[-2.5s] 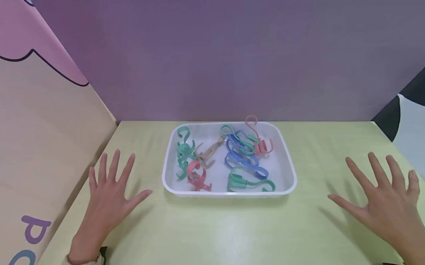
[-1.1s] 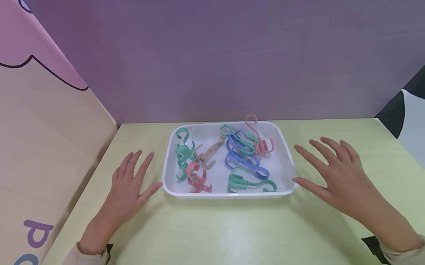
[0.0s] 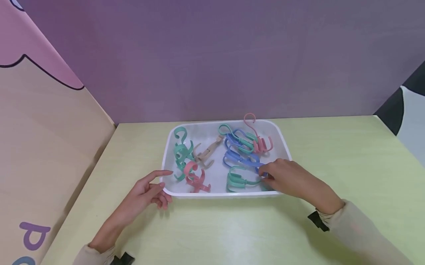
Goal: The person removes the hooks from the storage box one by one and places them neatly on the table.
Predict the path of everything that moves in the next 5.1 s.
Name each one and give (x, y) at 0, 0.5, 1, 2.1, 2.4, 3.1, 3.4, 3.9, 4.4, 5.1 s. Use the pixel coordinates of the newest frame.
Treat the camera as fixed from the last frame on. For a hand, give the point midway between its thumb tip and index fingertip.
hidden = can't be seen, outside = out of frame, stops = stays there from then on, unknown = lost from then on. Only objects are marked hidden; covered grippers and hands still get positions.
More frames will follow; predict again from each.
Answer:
green plastic multi-prong hook: (246, 182) (244, 181) (245, 177) (253, 177) (258, 179) (257, 164) (262, 151) (279, 134) (301, 120) (302, 127)
right hand: (269, 178) (272, 178) (270, 171) (271, 161) (272, 160) (269, 145) (275, 133) (293, 113) (317, 99) (314, 107)

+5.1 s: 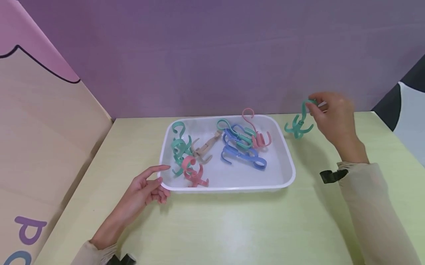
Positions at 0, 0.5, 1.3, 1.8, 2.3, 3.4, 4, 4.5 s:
right hand: (312, 103) (310, 106) (300, 107) (279, 126) (271, 150) (266, 158) (264, 156) (261, 152)

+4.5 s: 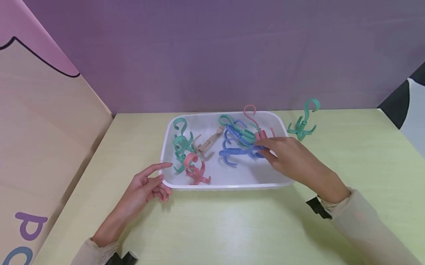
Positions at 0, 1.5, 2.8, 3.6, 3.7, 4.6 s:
blue plastic multi-prong hook: (240, 152) (262, 148) (328, 128) (339, 124) (339, 125) (334, 127)
right hand: (264, 149) (281, 134) (345, 101) (356, 101) (356, 102) (353, 104)

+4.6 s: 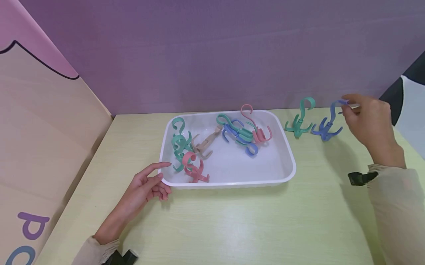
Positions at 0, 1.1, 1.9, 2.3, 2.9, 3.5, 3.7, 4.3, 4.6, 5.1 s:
blue plastic multi-prong hook: (238, 137) (238, 137) (238, 137) (238, 137) (238, 137) (239, 137) (240, 138) (241, 158) (246, 154) (265, 157)
right hand: (347, 102) (306, 113) (263, 142) (260, 149) (258, 152) (260, 141) (264, 136) (267, 144) (271, 138) (274, 140)

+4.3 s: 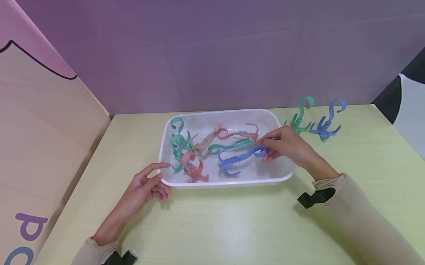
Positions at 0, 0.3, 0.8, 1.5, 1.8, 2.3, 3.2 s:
blue plastic multi-prong hook: (240, 158) (245, 153) (264, 156) (257, 165) (258, 162) (266, 148) (309, 127)
right hand: (265, 143) (270, 137) (272, 139) (268, 152) (274, 148) (285, 133) (323, 105)

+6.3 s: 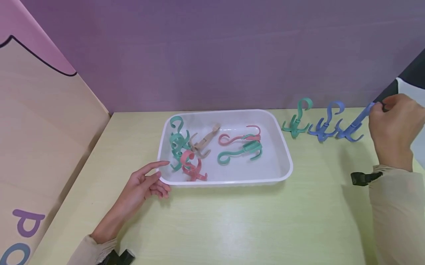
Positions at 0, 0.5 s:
right hand: (385, 104) (381, 95)

